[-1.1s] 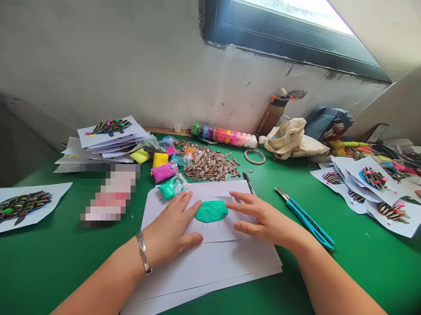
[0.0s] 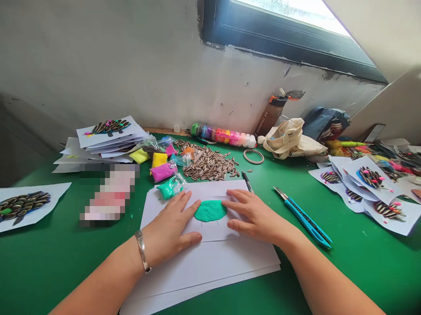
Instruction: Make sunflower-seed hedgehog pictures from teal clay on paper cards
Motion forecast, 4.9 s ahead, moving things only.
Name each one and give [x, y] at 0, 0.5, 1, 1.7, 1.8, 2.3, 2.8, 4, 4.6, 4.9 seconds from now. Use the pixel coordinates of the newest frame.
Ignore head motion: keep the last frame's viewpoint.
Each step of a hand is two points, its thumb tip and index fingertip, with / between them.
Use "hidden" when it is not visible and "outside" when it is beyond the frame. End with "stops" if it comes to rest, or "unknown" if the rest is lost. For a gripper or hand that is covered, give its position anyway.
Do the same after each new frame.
right hand: [229, 224]/[221, 201] [220, 225]/[215, 203] [207, 231]/[204, 203] [201, 238]/[197, 207] [203, 247]/[195, 215] [204, 252]/[195, 222] [208, 249]/[200, 218] [199, 242]/[195, 215] [198, 238]/[195, 212] [200, 236]/[196, 207]

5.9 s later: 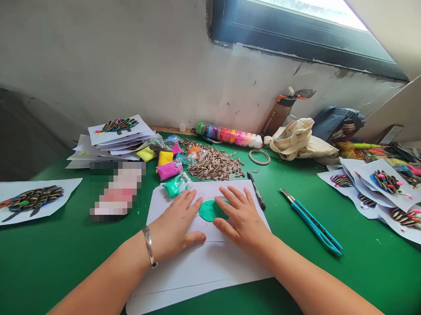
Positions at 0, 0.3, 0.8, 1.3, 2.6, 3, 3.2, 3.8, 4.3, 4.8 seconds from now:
left hand: [204, 235]/[203, 200] [204, 235]/[203, 200] [203, 235]/[202, 200] [203, 236]/[201, 199] [203, 237]/[207, 203] [203, 237]/[206, 204] [205, 240]/[206, 204] [209, 241]/[212, 208] [212, 241]/[213, 207] [213, 240]/[211, 203]
right hand: [214, 220]/[214, 202] [216, 219]/[215, 203] [214, 224]/[210, 201] [219, 230]/[211, 206] [217, 243]/[210, 221] [219, 238]/[214, 215] [218, 234]/[214, 210] [218, 231]/[214, 208] [223, 221]/[223, 201] [233, 211]/[228, 195]

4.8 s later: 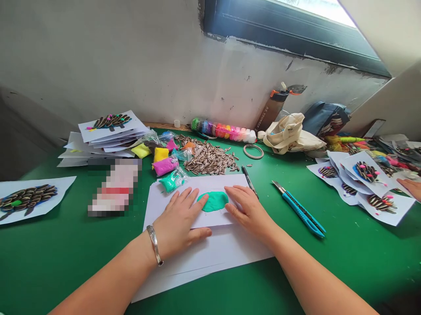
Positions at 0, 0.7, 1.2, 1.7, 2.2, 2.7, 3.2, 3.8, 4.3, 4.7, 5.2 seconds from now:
right hand: [228, 204]/[224, 189] [225, 206]/[218, 190] [225, 202]/[220, 192] [226, 202]/[221, 193] [226, 199]/[222, 191] [225, 201]/[221, 190] [226, 196]/[219, 188] [215, 209]/[208, 193] [210, 209]/[206, 193] [208, 209]/[204, 193] [204, 213]/[199, 197]

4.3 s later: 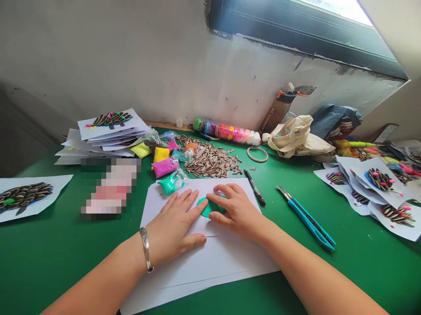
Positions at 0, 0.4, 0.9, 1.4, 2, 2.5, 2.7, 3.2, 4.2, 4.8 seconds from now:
left hand: [203, 237]/[207, 203] [203, 236]/[204, 197] stops
right hand: [211, 214]/[207, 197] [208, 215]/[204, 197] [204, 219]/[199, 200] [203, 220]/[198, 202] [202, 223]/[198, 202] [203, 224]/[197, 206] [202, 225]/[196, 204] [212, 218]/[207, 198] [220, 214]/[213, 198] [224, 218]/[216, 200]

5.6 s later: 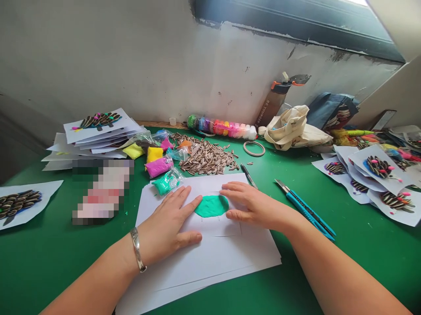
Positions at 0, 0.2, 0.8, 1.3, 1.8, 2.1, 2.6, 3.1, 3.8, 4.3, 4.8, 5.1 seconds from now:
right hand: [226, 216]/[217, 196] [226, 219]/[216, 201] [211, 229]/[205, 201] [206, 229]/[200, 200] [203, 234]/[197, 204] [205, 230]/[199, 200] [207, 225]/[202, 202] [214, 218]/[209, 196] [219, 229]/[217, 197] [226, 226]/[220, 204] [225, 221]/[223, 211] [225, 216]/[222, 206]

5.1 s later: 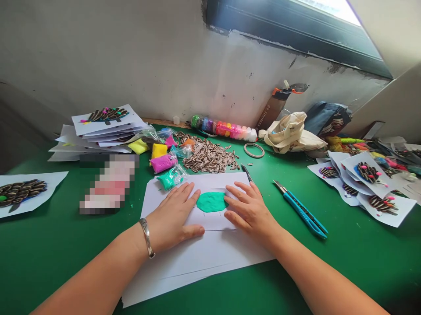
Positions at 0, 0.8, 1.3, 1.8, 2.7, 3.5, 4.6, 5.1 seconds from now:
right hand: [227, 211]/[224, 202] [222, 210]/[218, 194] [210, 214]/[209, 202] [208, 219]/[206, 199] [206, 226]/[200, 202] [198, 226]/[195, 205] [201, 223]/[197, 202] [207, 224]/[201, 208]

